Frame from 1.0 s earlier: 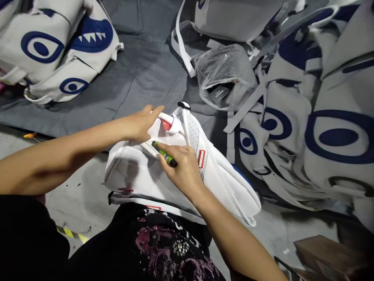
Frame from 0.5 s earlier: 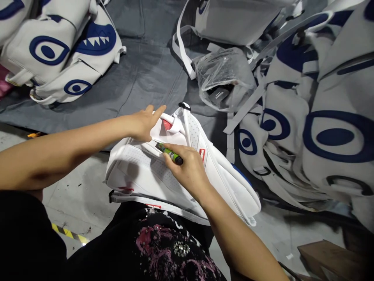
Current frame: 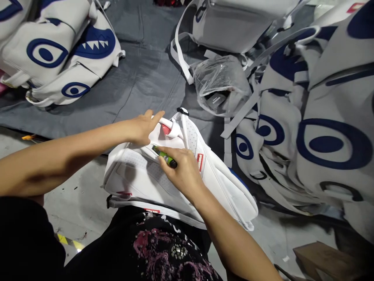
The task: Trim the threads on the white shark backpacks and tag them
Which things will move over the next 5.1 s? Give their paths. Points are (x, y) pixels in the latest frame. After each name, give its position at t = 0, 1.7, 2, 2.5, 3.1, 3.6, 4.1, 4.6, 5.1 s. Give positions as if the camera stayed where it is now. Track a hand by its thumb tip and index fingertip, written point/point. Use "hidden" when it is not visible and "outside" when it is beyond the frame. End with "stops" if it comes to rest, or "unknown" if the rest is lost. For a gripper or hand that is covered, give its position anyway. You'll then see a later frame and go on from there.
white shark backpack: (174, 180) (166, 156) (162, 168) (163, 188) (161, 184) (164, 184) (162, 184) (160, 185) (159, 182)
green thread trimmer: (165, 157) hidden (230, 105) (199, 150) (197, 156) (193, 149) hidden hidden hidden
black hang tag: hidden hidden (214, 104) (169, 147) (156, 155) (157, 154) (158, 148) (158, 152) hidden
left hand: (146, 142)/(163, 112) (145, 141)/(161, 116) (147, 139)/(162, 114) (145, 141)/(157, 117) (142, 141)/(148, 121) (147, 159)/(137, 128) (142, 156)/(146, 158) (114, 155)/(116, 159) (116, 160)/(104, 141)
right hand: (159, 157)/(155, 149) (207, 102)/(213, 100) (217, 108)/(217, 108) (183, 146)/(180, 146) (161, 154)/(161, 156) (159, 154)/(159, 156) (162, 150)/(159, 148) (167, 155)/(162, 153) (143, 149)/(139, 150)

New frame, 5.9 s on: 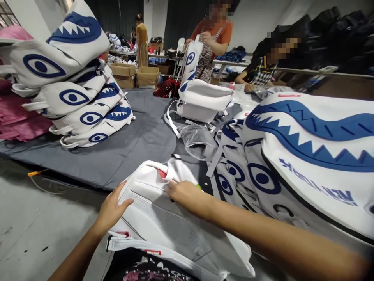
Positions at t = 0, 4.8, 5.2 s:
white shark backpack: (169, 219) (209, 72) (209, 72)
white shark backpack: (313, 160) (150, 202) (168, 191)
green thread trimmer: (198, 187) hidden (187, 212)
left hand: (129, 197)/(126, 183) (80, 239)/(83, 222) (162, 247)/(165, 229)
right hand: (174, 193)/(171, 196) (149, 214)/(145, 211) (199, 191)/(185, 195)

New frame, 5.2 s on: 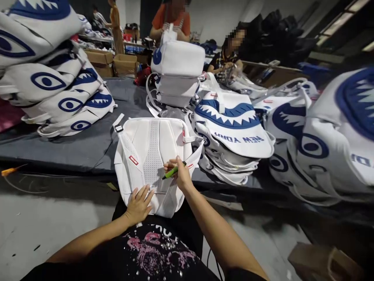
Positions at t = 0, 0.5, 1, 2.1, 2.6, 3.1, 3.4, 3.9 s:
white shark backpack: (155, 162) (156, 165) (159, 160) (153, 158) stops
green thread trimmer: (171, 173) (173, 182) (174, 181) (195, 162) (193, 160) (191, 159) stops
left hand: (155, 205)/(155, 192) (182, 162)/(178, 155) (178, 154)/(170, 146) (178, 157)/(172, 153) (176, 161)/(170, 158) stops
right hand: (178, 155)/(168, 162) (182, 175)/(169, 175) (180, 176)/(168, 174) (188, 156)/(187, 158) (186, 153)/(185, 159) (183, 152)/(183, 158) stops

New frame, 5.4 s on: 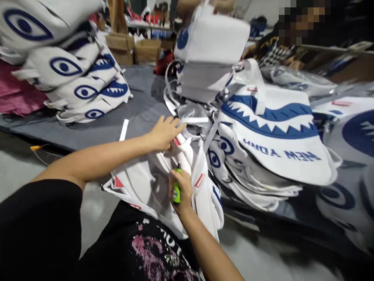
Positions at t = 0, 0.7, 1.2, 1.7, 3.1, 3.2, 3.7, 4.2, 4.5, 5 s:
green thread trimmer: (176, 187) (195, 171) (185, 166) (181, 169) (180, 168) (181, 170) (180, 169) (175, 166) (174, 164) (174, 163)
left hand: (169, 147)/(185, 128) (174, 153)/(194, 138) (175, 152)/(192, 137) (174, 150)/(192, 137) (176, 152)/(193, 136) (176, 151)/(192, 136) (176, 152)/(192, 137) (164, 154)/(189, 131) (162, 150)/(188, 131) (158, 145)/(184, 126)
right hand: (173, 181)/(171, 174) (185, 166)/(190, 156) (180, 167)/(177, 162) (182, 171)/(172, 165) (178, 169)/(172, 164) (179, 169)/(173, 165) (178, 169)/(172, 163) (173, 167)/(167, 157) (171, 165)/(166, 154) (172, 165)/(168, 152)

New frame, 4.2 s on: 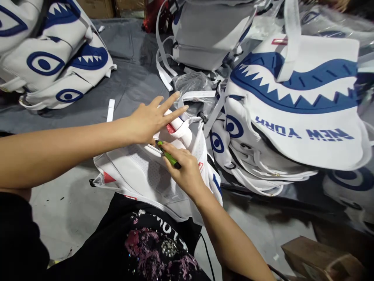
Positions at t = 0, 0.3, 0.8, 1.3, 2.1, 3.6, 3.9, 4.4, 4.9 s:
white shark backpack: (159, 168) (161, 170) (163, 169) (164, 166) (169, 166) stops
green thread trimmer: (169, 155) (167, 153) (168, 151) (164, 153) (162, 147) (160, 145) stops
left hand: (156, 140)/(186, 108) (153, 136)/(185, 108) (148, 130)/(180, 101) (148, 129)/(180, 102) (149, 127)/(178, 104) (148, 125)/(175, 105) stops
right hand: (167, 157)/(159, 145) (164, 155)/(157, 141) (166, 154)/(159, 139) (161, 155)/(152, 143) (158, 148)/(155, 139) (157, 147)/(150, 137) (157, 149)/(150, 139) (157, 146)/(152, 136) (157, 147)/(151, 136)

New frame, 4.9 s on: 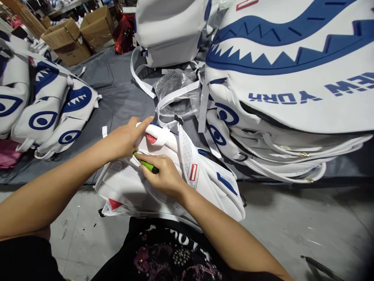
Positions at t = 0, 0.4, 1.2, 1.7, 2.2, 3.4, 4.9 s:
white shark backpack: (169, 180) (169, 180) (159, 183) (153, 169) (154, 172) (153, 175) (154, 191)
green thread trimmer: (147, 163) (149, 165) (181, 124) (192, 110) (191, 111) hidden (202, 163)
left hand: (134, 145)/(152, 119) (134, 145)/(151, 118) (134, 145)/(154, 122) (133, 148)/(156, 124) (133, 147)/(155, 125) (132, 146)/(154, 123) (125, 168)/(116, 151)
right hand: (144, 166)/(136, 157) (146, 166)/(138, 157) (183, 113)/(179, 112) (175, 110)/(173, 106) (173, 110)/(170, 106) unknown

